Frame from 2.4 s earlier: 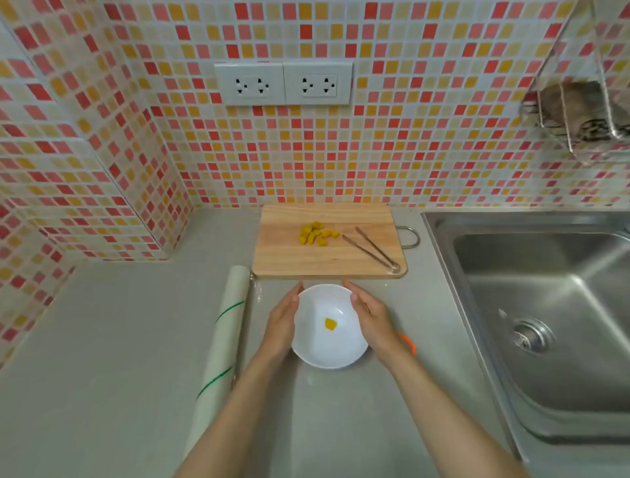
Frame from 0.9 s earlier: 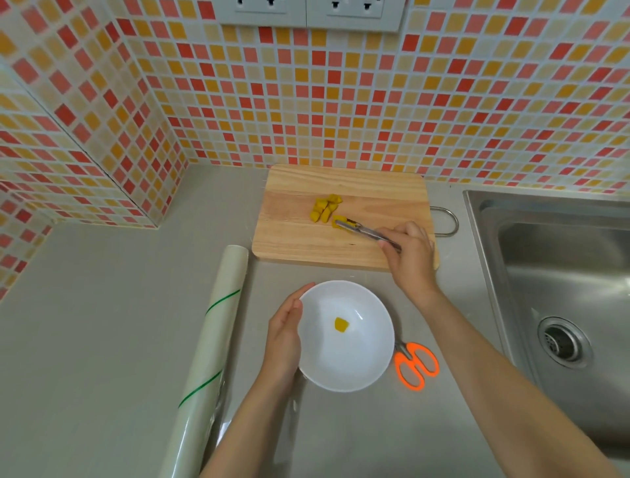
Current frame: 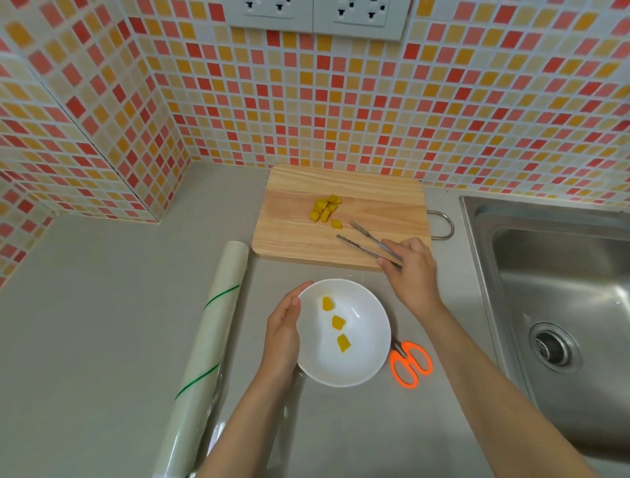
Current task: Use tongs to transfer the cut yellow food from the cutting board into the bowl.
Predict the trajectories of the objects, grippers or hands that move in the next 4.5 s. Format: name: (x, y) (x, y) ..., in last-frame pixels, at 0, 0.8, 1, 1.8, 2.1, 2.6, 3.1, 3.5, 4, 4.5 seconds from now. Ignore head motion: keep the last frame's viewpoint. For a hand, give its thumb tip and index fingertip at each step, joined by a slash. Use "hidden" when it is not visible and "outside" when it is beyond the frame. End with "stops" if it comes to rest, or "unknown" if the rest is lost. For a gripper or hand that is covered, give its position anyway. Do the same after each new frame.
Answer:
metal tongs: (376, 248) (365, 250) (367, 287) (363, 220) (359, 207) (367, 216) (376, 301) (369, 236) (347, 211) (357, 217)
cut yellow food pieces: (336, 224) (338, 232) (337, 271) (329, 340) stops
cut yellow food pieces: hidden (334, 196) (334, 196) (334, 196) (335, 195) (342, 197) (337, 306) stops
cut yellow food pieces: (321, 205) (321, 205) (321, 205) (321, 205) (321, 205) (321, 205) (321, 205) (321, 205) (324, 198) (334, 202)
right hand: (380, 259)/(385, 240) (370, 258)/(369, 243) (377, 298)/(372, 277) (364, 229)/(370, 213) (361, 212)/(365, 203) (370, 226)/(367, 214) (385, 314)/(380, 287) (371, 247)/(375, 226) (349, 218)/(348, 208) (363, 225)/(361, 212)

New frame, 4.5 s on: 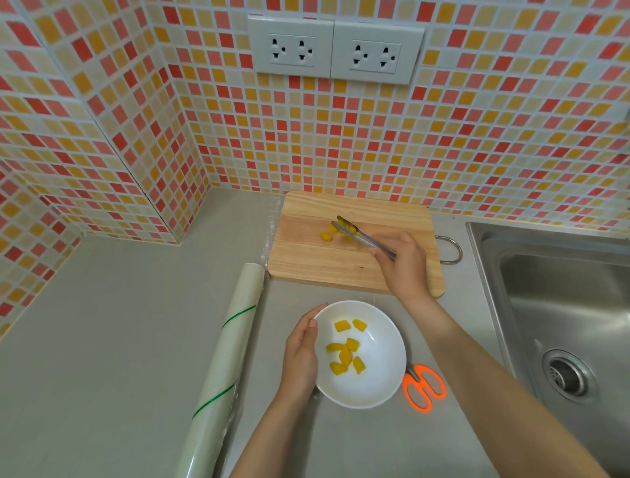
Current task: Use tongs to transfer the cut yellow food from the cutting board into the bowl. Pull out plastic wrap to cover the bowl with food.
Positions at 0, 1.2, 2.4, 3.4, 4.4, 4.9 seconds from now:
metal tongs: (368, 241) (369, 245) (355, 257) (384, 321) (409, 267) (408, 282)
cut yellow food pieces: (345, 227) (336, 357) stops
yellow food piece: hidden (349, 232) (365, 346) stops
yellow food piece: (327, 237) (327, 237) (327, 237) (344, 323) (351, 331) hidden
left hand: (315, 320)/(331, 309) (313, 321)/(331, 310) (313, 320)/(330, 310) (313, 321)/(331, 310) (290, 298)/(303, 287) (224, 342)/(222, 311)
right hand: (373, 249)/(371, 236) (372, 251)/(374, 239) (357, 267)/(356, 255) (393, 329)/(383, 308) (404, 276)/(422, 257) (225, 350)/(235, 320)

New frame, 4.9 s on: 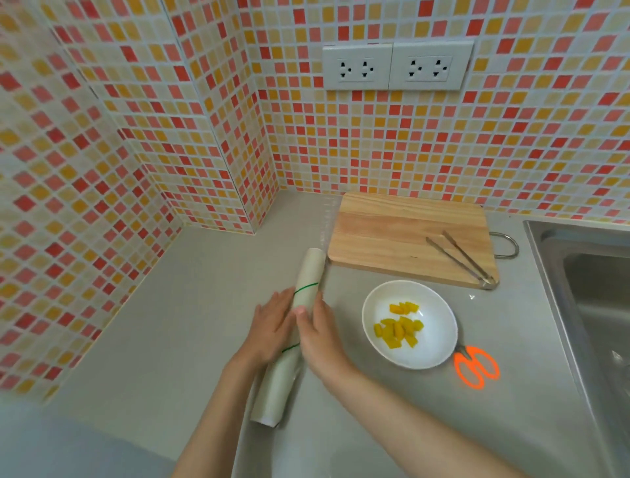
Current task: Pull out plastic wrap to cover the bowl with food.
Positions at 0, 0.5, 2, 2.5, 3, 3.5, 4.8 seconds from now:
roll of plastic wrap with green stripes: (292, 331) (303, 314) (341, 316) (348, 312) (344, 314) (336, 310) (344, 321)
clear sheet of plastic wrap: hidden hidden (374, 310) (397, 322) (404, 322) (405, 321) (403, 329)
left hand: (293, 308)/(291, 285) (304, 301)/(301, 270) (360, 297)/(354, 262) (377, 299)/(379, 271) (368, 291)/(369, 260) (354, 270)/(337, 240) (361, 288)/(334, 259)
right hand: (298, 307)/(304, 288) (318, 298)/(313, 291) (407, 252)/(400, 261) (446, 254)/(439, 264) (477, 270)/(469, 280) (478, 283)/(472, 293) (450, 311)/(448, 303)

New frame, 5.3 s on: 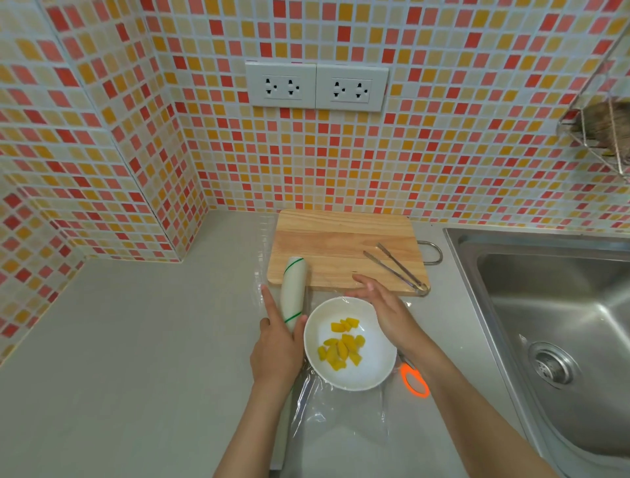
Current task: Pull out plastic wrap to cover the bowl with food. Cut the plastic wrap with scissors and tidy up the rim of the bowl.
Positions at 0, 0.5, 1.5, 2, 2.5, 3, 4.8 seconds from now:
roll of plastic wrap with green stripes: (286, 353) (286, 352) (285, 353) (275, 357) (256, 358) (257, 360) (259, 355)
clear sheet of plastic wrap: (348, 350) (348, 350) (346, 348) (340, 349) (335, 349) (336, 344) (333, 349)
left hand: (301, 312)/(261, 285) (301, 312)/(259, 287) (300, 313)/(265, 295) (278, 322)/(274, 305) (278, 324)/(245, 302) (256, 316)/(253, 307) (250, 319)/(251, 312)
right hand: (366, 284)/(350, 278) (379, 281)/(351, 287) (393, 328)/(403, 315) (386, 316)/(369, 314) (389, 313)/(371, 309) (399, 281)/(402, 274) unknown

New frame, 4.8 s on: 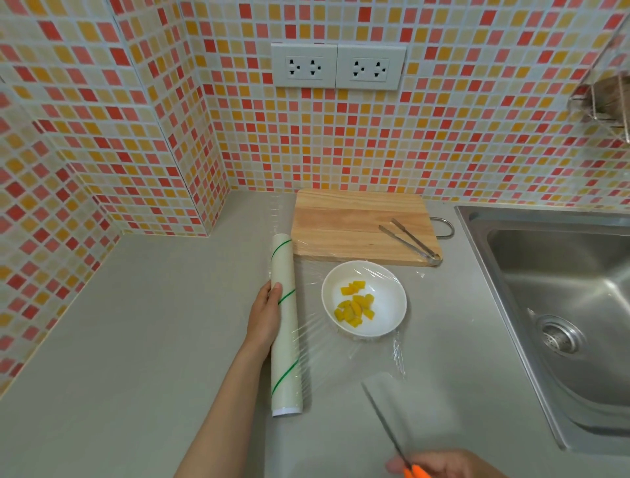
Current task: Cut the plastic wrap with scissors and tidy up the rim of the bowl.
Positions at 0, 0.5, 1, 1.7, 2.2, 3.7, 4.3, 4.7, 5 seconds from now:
roll of plastic wrap with green stripes: (285, 317) (285, 317) (284, 316) (283, 317) (278, 323) (260, 330) (240, 336) (230, 343) (223, 353)
orange-handled scissors: hidden (339, 420) (330, 388) (316, 359) (308, 341) (288, 272) (275, 274) (274, 263) (264, 257)
clear sheet of plastic wrap: (354, 309) (354, 310) (352, 311) (349, 308) (346, 309) (323, 294) stops
left hand: (276, 283)/(276, 280) (276, 284)/(275, 279) (276, 284)/(275, 279) (274, 283)/(281, 280) (269, 288)/(277, 285) (252, 288)/(265, 285) (233, 294)/(252, 295) (225, 298)/(247, 302) (216, 312)/(240, 318)

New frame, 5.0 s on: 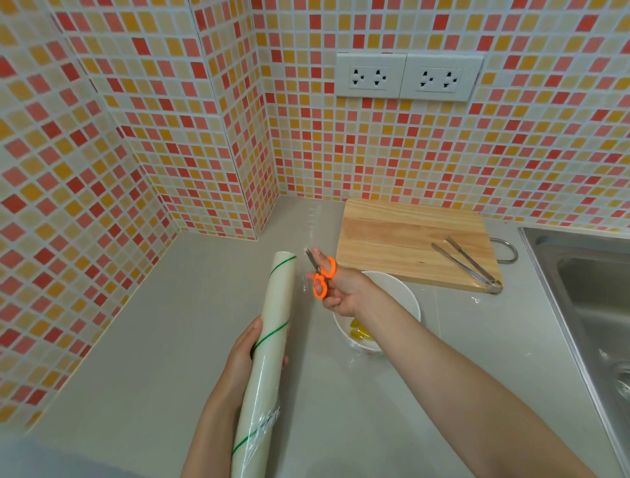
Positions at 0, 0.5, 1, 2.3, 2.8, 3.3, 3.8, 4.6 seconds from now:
white bowl: (378, 311) (378, 311) (378, 311) (408, 322) (409, 330) (408, 330) (407, 336) (414, 368)
roll of plastic wrap with green stripes: (268, 361) (274, 364) (290, 352) (287, 343) stops
orange-handled scissors: (319, 272) (356, 242) (523, 365) stops
clear sheet of plastic wrap: (374, 315) (374, 315) (374, 315) (408, 326) (410, 330) (409, 330) (408, 336) (415, 368)
left hand: (265, 320)/(287, 328) (281, 331)/(268, 303) (302, 324)/(282, 292) (362, 264)/(368, 271) (380, 276)/(377, 266) (374, 285)/(369, 273) (382, 288)/(371, 265) (367, 355)/(363, 331)
right hand: (310, 248)/(311, 279) (351, 239)/(344, 248) (521, 384)/(530, 373) (433, 300)/(437, 292) (420, 274)/(422, 284) (425, 288)/(427, 300) (421, 312)/(418, 311) (452, 344)/(427, 324)

